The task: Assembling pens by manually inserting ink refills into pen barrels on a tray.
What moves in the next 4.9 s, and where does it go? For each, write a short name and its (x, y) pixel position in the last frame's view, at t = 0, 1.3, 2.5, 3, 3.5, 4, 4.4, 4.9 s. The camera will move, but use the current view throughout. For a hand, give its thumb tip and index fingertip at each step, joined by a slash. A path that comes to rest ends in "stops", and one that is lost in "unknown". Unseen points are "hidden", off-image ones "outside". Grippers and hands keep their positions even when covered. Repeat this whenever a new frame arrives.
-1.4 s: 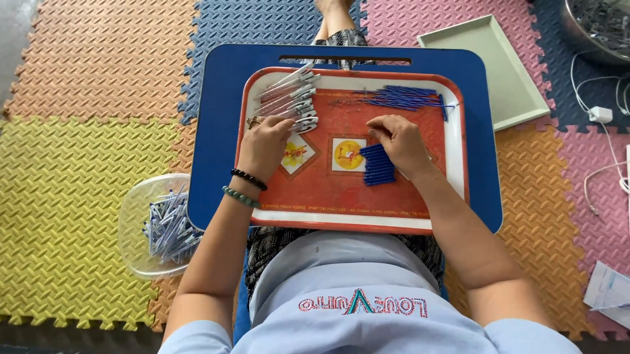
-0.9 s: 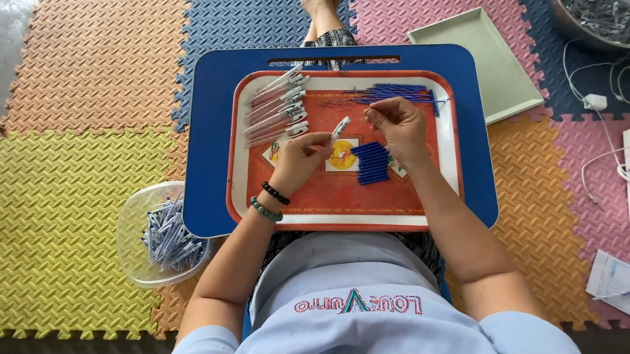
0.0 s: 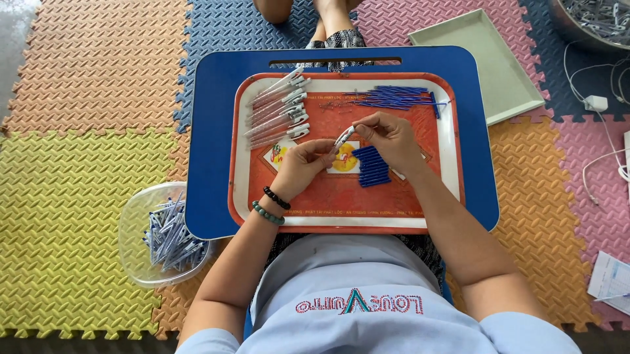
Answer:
clear pen barrel with white clip: (338, 145) (324, 139) (326, 142) (329, 145) (326, 143) (328, 144) (331, 146) (333, 146)
blue plastic pen plunger: (435, 105) (435, 105) (434, 97) (353, 113) (351, 118) (349, 131) (363, 118) (359, 119)
left hand: (336, 156)/(335, 142) (322, 144)/(323, 133) (325, 148)/(326, 132) (326, 151)/(329, 135) (324, 149)/(326, 134) (325, 150)/(328, 136) (326, 153)/(330, 138) (328, 156)/(333, 141)
right hand: (357, 126)/(357, 121) (377, 113)/(373, 111) (433, 105)/(429, 91) (359, 115)/(351, 102) (354, 123)/(350, 113) (354, 130)/(349, 127) (362, 114)/(362, 96) (359, 114)/(364, 102)

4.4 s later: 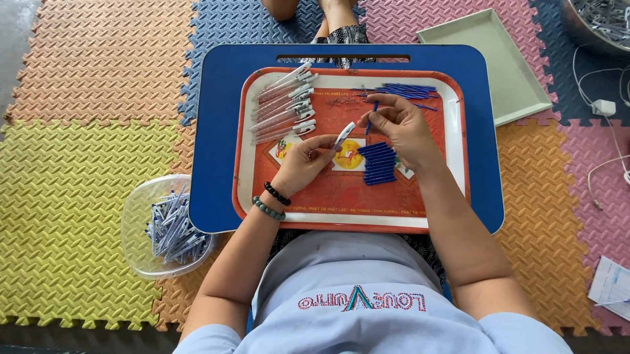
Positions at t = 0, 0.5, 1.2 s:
right hand: (370, 113)/(370, 95) (367, 112)/(372, 101) (368, 112)/(367, 117)

